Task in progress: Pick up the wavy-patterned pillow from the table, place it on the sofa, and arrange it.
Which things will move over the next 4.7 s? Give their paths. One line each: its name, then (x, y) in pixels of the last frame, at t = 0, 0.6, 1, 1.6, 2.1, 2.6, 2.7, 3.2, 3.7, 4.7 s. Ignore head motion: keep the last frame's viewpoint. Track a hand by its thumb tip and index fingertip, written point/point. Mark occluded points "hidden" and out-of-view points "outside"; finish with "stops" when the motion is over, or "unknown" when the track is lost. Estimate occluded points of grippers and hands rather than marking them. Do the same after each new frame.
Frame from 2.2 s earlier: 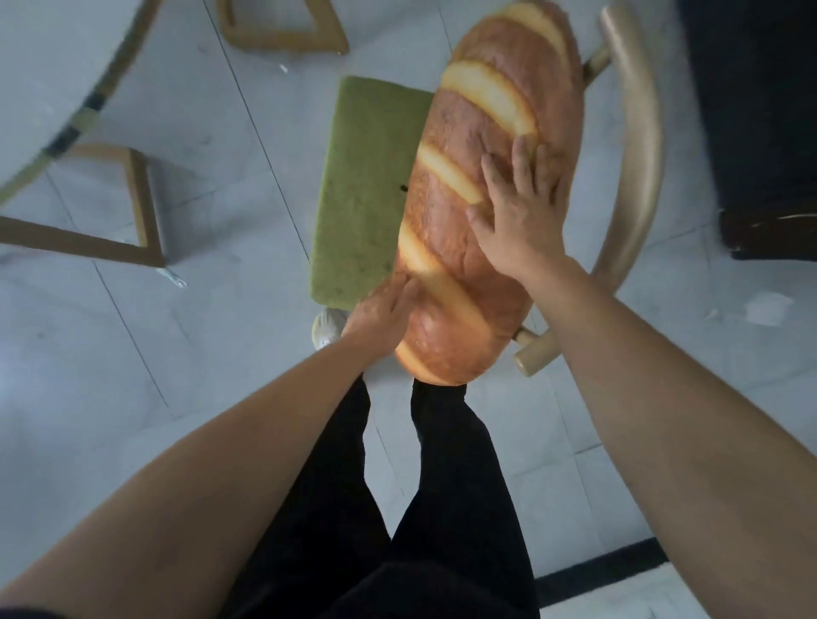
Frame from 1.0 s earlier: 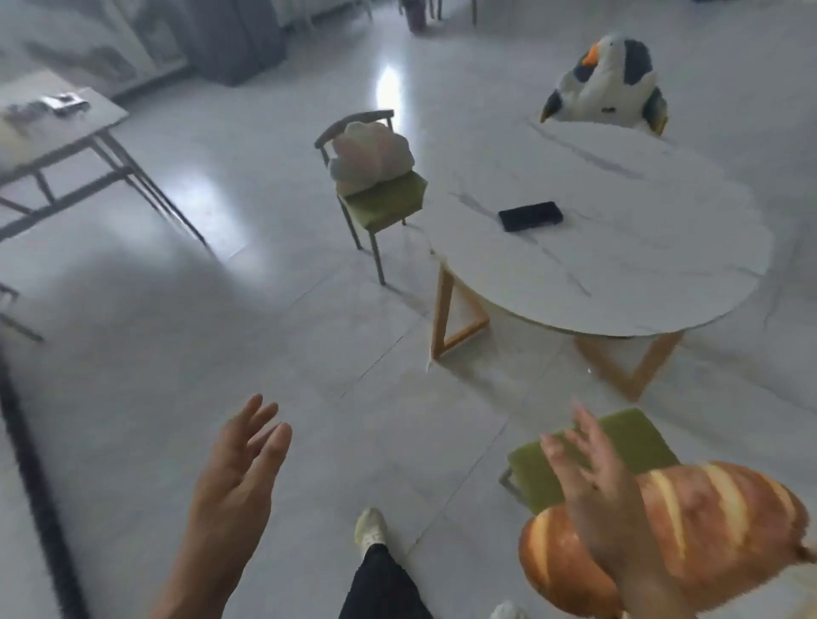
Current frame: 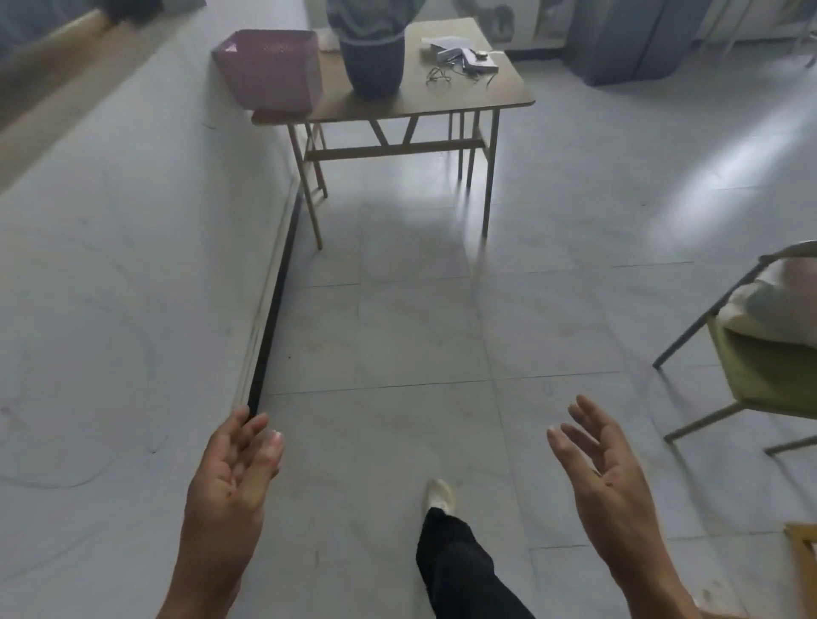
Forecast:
blue and cream wavy-patterned pillow: (370, 18) (370, 18) (370, 18) (370, 18) (384, 5) (407, 12) (414, 21) (423, 26) (423, 8) (429, 11)
left hand: (271, 438)/(251, 403) (244, 147)/(229, 150) (251, 39)/(238, 39) outside outside outside outside (358, 35)/(357, 37) (359, 36)/(355, 56) outside
right hand: (558, 435)/(576, 389) (375, 147)/(388, 133) (353, 51)/(369, 46) outside outside (351, 2)/outside (352, 6)/outside (374, 4)/(409, 2) outside outside

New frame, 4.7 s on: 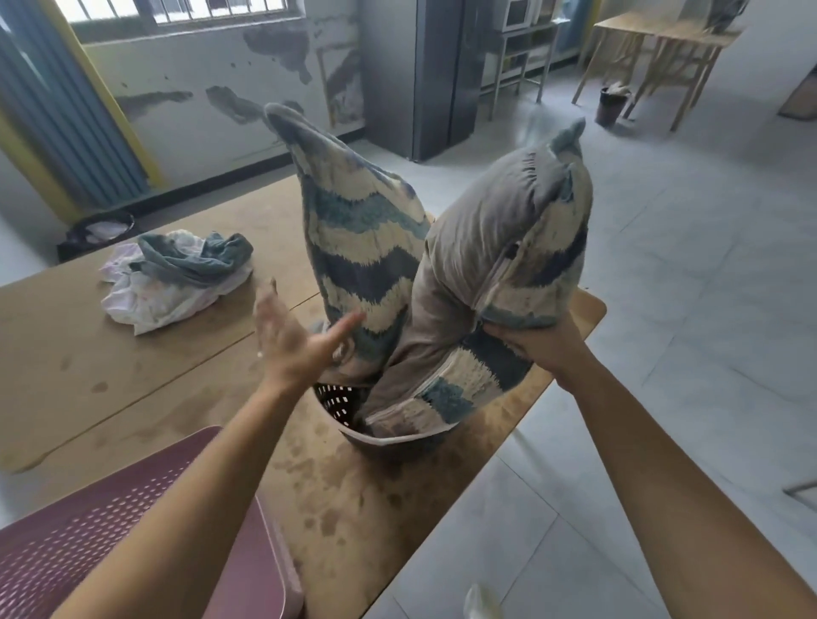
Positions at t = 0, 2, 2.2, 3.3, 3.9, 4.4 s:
blue and cream wavy-patterned pillow: (492, 281) hidden (397, 140) hidden hidden hidden

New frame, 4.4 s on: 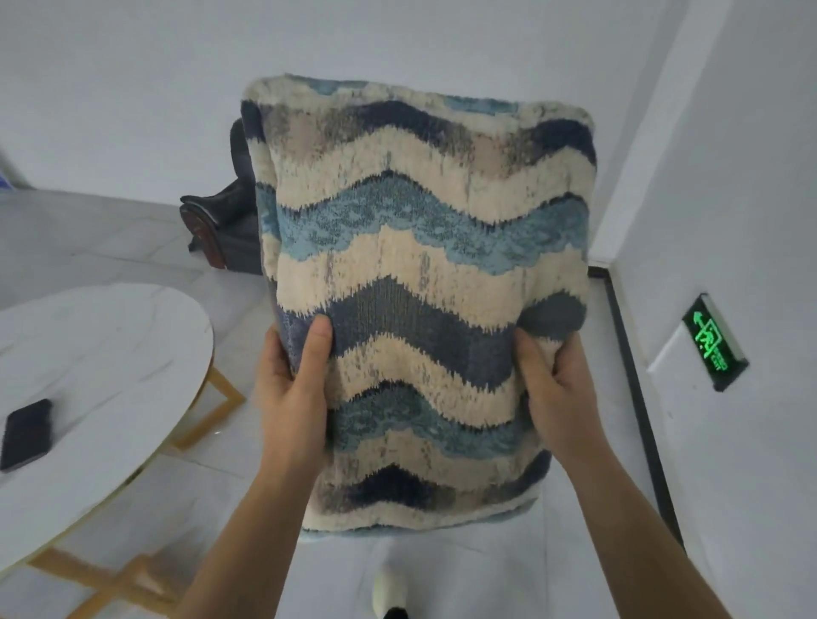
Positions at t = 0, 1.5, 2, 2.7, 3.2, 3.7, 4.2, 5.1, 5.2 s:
blue and cream wavy-patterned pillow: (419, 313) (378, 113) (361, 125) (360, 169) (363, 191) (363, 185) (363, 184) (370, 181) (371, 179)
left hand: (327, 322)/(320, 309) (347, 121)/(347, 118) (338, 120)/(336, 126) (348, 182)/(349, 175) (350, 204)/(350, 196) (356, 188)/(353, 188) (358, 180)/(354, 186) (361, 176)/(356, 179) (362, 172)/(357, 176)
right hand: (516, 327)/(527, 305) (396, 107)/(401, 111) (373, 126)/(378, 128) (357, 174)/(361, 172) (373, 196)/(378, 196) (379, 189)/(388, 192) (383, 193)/(387, 189) (393, 179)/(399, 179) (395, 176)/(401, 177)

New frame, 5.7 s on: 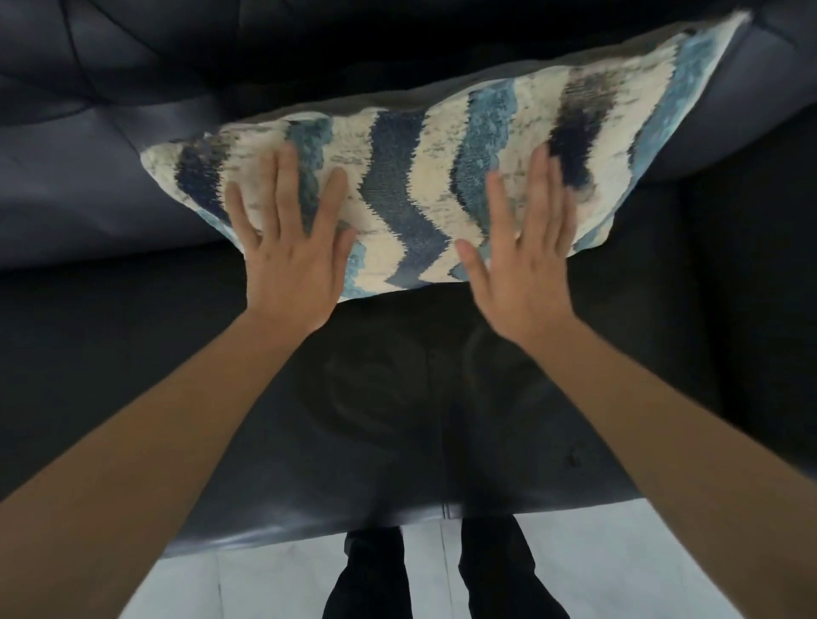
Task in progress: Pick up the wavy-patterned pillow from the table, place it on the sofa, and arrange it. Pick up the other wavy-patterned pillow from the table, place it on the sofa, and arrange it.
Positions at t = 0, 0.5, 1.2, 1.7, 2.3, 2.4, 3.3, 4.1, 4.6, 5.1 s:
blue and cream wavy-patterned pillow: (415, 191) (408, 177) (400, 178) (402, 179) (426, 205) (426, 205) (426, 205) hidden hidden hidden
left hand: (345, 222)/(327, 169) (366, 193)/(328, 136) (386, 253)/(291, 257) (401, 193)/(293, 189) (225, 536)/(176, 389) unknown
right hand: (466, 231)/(504, 171) (421, 209)/(445, 141) (528, 211)/(592, 220) (481, 162)/(570, 154) (677, 459)/(655, 350) unknown

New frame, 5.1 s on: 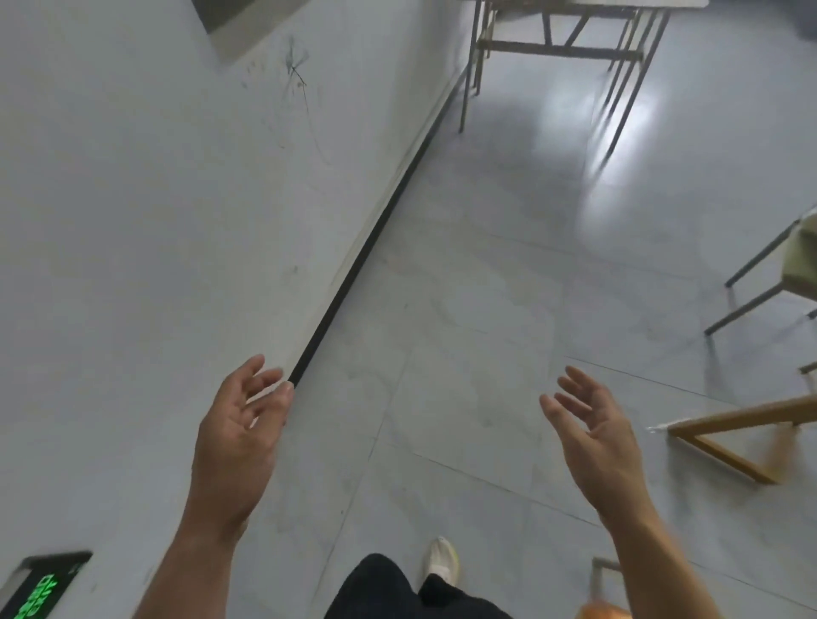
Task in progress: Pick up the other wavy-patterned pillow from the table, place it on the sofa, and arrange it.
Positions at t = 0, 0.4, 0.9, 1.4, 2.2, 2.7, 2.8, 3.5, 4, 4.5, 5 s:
left hand: (284, 384)/(265, 351) (331, 181)/(321, 167) (439, 35)/(438, 24) outside outside outside outside outside outside outside outside
right hand: (546, 399)/(565, 365) (491, 199)/(507, 180) (546, 80)/(564, 71) outside outside outside outside outside outside outside outside

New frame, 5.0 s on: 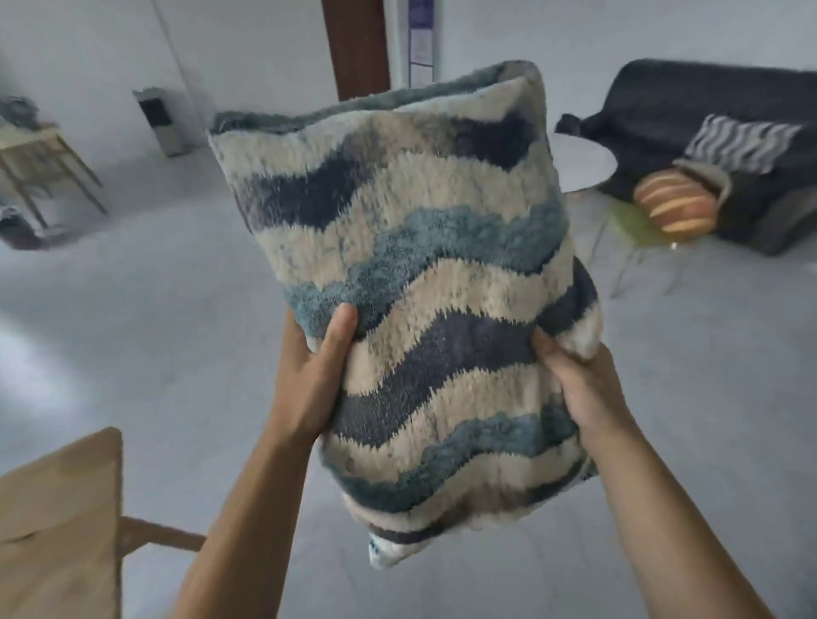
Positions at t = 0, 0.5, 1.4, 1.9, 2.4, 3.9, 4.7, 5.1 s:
blue and cream wavy-patterned pillow: (421, 306) (638, 203) outside outside outside (695, 56) (667, 85) (649, 127)
left hand: (344, 306)/(340, 278) (602, 217)/(571, 229) outside/(803, 112) outside/(797, 85) outside (679, 59)/(674, 65) (657, 81)/(660, 76) (640, 120)/(643, 119)
right hand: (532, 329)/(526, 314) (690, 238)/(701, 235) outside outside outside (717, 51)/(718, 50) (667, 84)/(670, 81) (650, 125)/(658, 124)

